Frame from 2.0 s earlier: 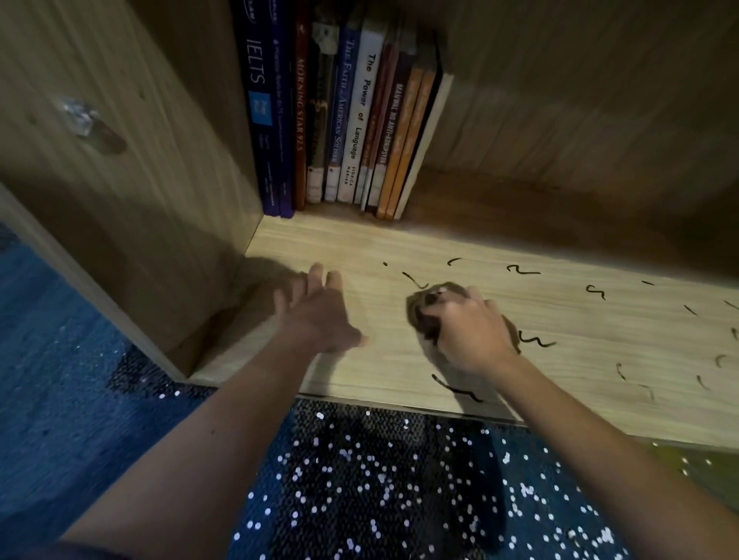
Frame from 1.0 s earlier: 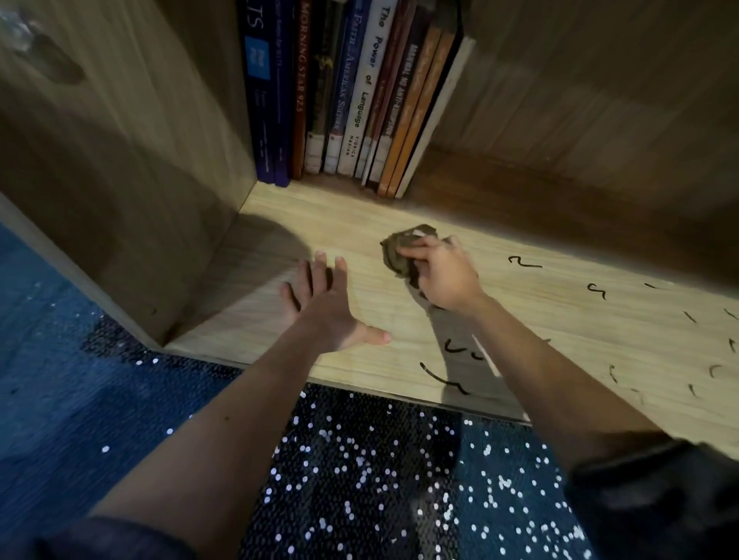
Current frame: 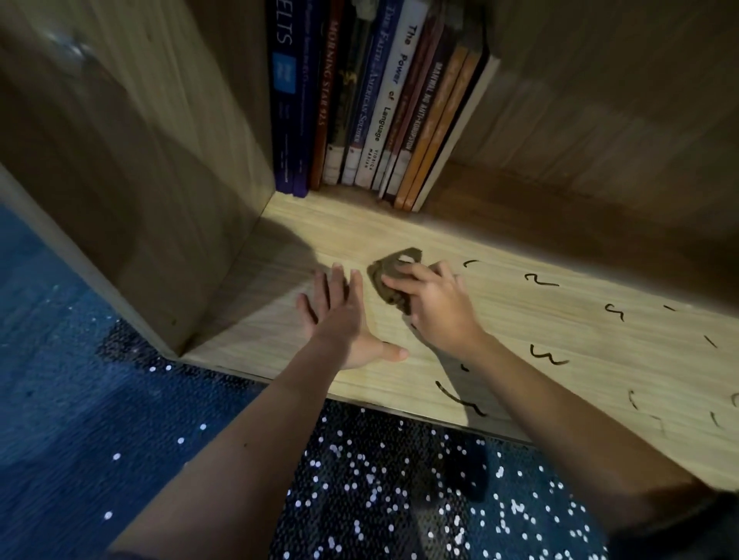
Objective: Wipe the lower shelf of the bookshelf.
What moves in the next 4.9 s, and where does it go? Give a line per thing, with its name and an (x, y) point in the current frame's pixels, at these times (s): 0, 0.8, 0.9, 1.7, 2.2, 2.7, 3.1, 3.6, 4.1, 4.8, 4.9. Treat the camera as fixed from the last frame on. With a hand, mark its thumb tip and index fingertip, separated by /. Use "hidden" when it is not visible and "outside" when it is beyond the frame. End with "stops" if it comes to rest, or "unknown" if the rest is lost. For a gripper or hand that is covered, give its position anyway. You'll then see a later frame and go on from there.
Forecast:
olive-brown cleaning cloth: (395, 277) (275, 356) (286, 402) (395, 358) (379, 356) (384, 375) (412, 397) (456, 418) (434, 375) (479, 363) (475, 374)
left hand: (406, 352)/(353, 264) (236, 334)/(262, 301) (253, 352)/(276, 319) (428, 388)/(406, 323) (386, 373)/(401, 335) (392, 387)/(414, 357) (418, 407)/(441, 374) (458, 435)/(490, 404) (430, 391)/(466, 371) (474, 380)/(520, 364) (469, 391)/(511, 381)
right hand: (401, 299)/(376, 266) (291, 374)/(267, 372) (316, 412)/(279, 411) (499, 456)/(486, 395) (504, 480)/(513, 423) (510, 473)/(515, 421) (517, 469)/(515, 422) (514, 466)/(513, 417) (505, 476)/(516, 413) (519, 467)/(514, 409) (518, 467)/(517, 410)

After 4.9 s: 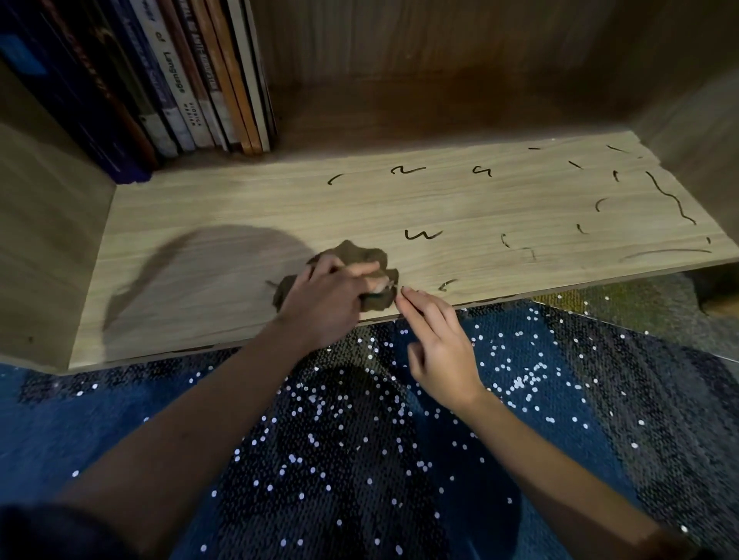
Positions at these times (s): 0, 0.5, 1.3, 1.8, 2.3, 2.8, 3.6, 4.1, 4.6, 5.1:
olive-brown cleaning cloth: (346, 275) (332, 284) (399, 378) (391, 370) (399, 378) (454, 365) (449, 368) (513, 314) (464, 275) (434, 322)
left hand: (353, 292)/(390, 268) (335, 301)/(368, 271) (349, 296)/(358, 276) (352, 298)/(360, 274) (353, 298)/(360, 272) (353, 299)/(361, 271) (351, 297)/(360, 270) (356, 296)/(364, 264) (373, 293)/(379, 262) (375, 294)/(381, 263)
right hand: (416, 335)/(401, 290) (445, 334)/(424, 302) (407, 317)/(413, 291) (384, 383)/(394, 338) (403, 362)/(406, 338) (441, 361)/(443, 352) (469, 358)/(465, 338) (522, 299)/(537, 287) (459, 286)/(470, 259) (460, 332)/(436, 300)

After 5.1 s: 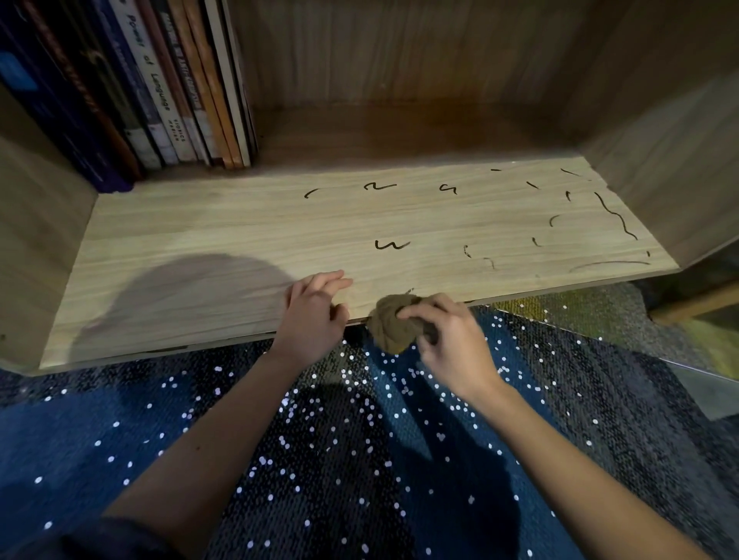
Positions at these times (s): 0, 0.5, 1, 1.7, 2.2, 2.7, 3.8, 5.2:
olive-brown cleaning cloth: (397, 323) (443, 281) (349, 322) (393, 283) (377, 242) (404, 255) (375, 222) (360, 199)
left hand: (345, 299)/(351, 270) (344, 300)/(353, 272) (311, 300)/(326, 269) (328, 300)/(343, 267) (358, 288)/(340, 235) (360, 295)/(336, 234) (328, 233)/(296, 198) (338, 251)/(286, 199)
right hand: (423, 334)/(401, 304) (454, 304)/(433, 261) (361, 346)/(332, 307) (403, 304)/(382, 268) (363, 260)/(368, 231) (413, 268)/(402, 239) (365, 238)/(373, 210) (364, 210)/(360, 192)

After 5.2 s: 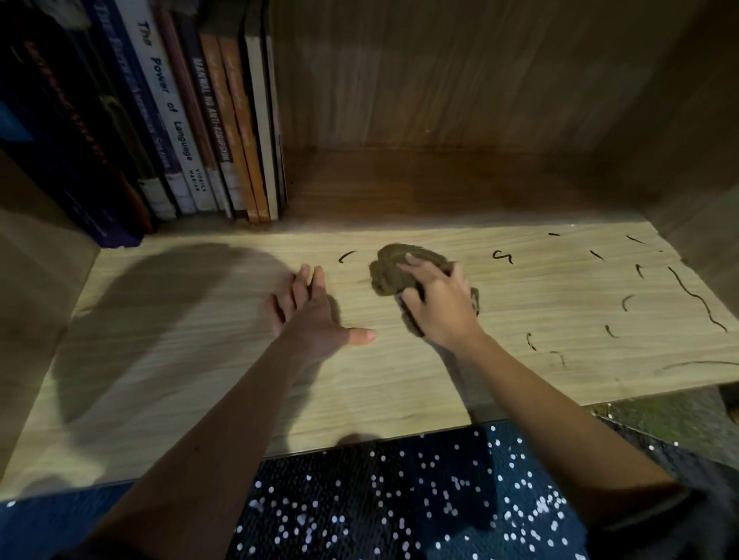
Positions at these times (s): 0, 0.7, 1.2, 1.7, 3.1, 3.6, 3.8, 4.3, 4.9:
olive-brown cleaning cloth: (406, 271) (363, 247) (368, 312) (385, 423) (436, 414) (441, 362) (468, 284) (437, 248) (465, 418)
left hand: (377, 332)/(317, 262) (369, 329)/(316, 262) (317, 355)/(313, 305) (309, 387)/(332, 345) (397, 374)/(423, 349) (409, 326)/(395, 285) (429, 359)/(409, 285) (429, 369)/(399, 283) (406, 403)/(427, 361)
right hand: (408, 281)/(402, 257) (370, 250)/(344, 237) (384, 320)/(349, 304) (407, 418)/(369, 403) (455, 416)/(430, 386) (450, 367)/(434, 342) (482, 291)/(471, 273) (435, 252)/(431, 241) (491, 426)/(464, 392)

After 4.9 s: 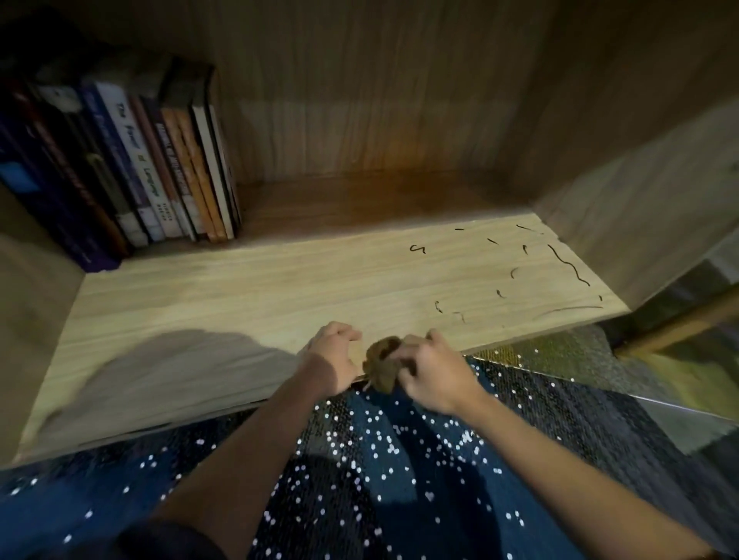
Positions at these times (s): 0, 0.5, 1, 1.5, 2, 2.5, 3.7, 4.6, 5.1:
olive-brown cleaning cloth: (385, 363) (430, 364) (495, 332) (464, 331) (442, 301) (453, 323) (427, 250) (405, 271) (413, 295)
left hand: (343, 362)/(360, 331) (394, 370)/(383, 343) (417, 336)/(420, 303) (395, 317)/(380, 283) (431, 334)/(405, 293) (436, 350)/(396, 291) (420, 302)/(378, 256) (416, 301)/(380, 255) (395, 277)/(391, 271)
right hand: (401, 363)/(384, 345) (438, 374)/(429, 358) (511, 337)/(506, 315) (477, 348)/(455, 333) (448, 319)/(431, 297) (465, 347)/(446, 324) (434, 252)/(427, 246) (413, 273)/(392, 261) (421, 299)/(393, 293)

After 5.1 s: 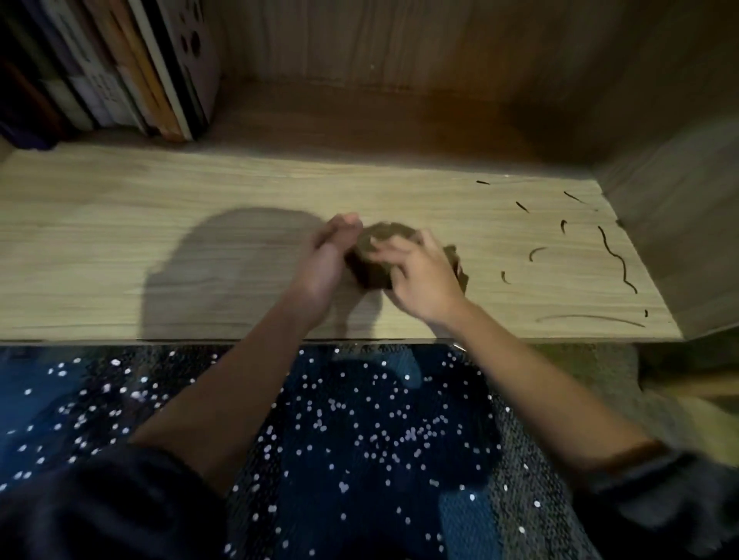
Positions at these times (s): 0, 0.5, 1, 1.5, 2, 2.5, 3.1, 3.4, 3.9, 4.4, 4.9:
olive-brown cleaning cloth: (386, 254) (443, 346) (562, 327) (536, 336) (493, 319) (464, 342) (442, 257) (461, 276) (447, 252) (474, 269) (467, 279)
left hand: (360, 225)/(362, 217) (419, 302)/(433, 282) (491, 313)/(478, 271) (492, 320)/(479, 264) (468, 292)/(480, 264) (455, 293)/(472, 275) (451, 277)/(480, 253) (461, 296)/(495, 278) (455, 270)/(485, 246) (490, 298)/(522, 271) (487, 311)/(518, 287)
right hand: (395, 262)/(362, 246) (463, 358)/(430, 335) (571, 344)/(556, 302) (558, 355)/(535, 309) (491, 333)/(487, 299) (550, 332)/(540, 304) (561, 328)/(541, 302) (560, 329)/(542, 302) (552, 326)/(540, 302) (551, 327)/(541, 303) (553, 330)/(551, 309)

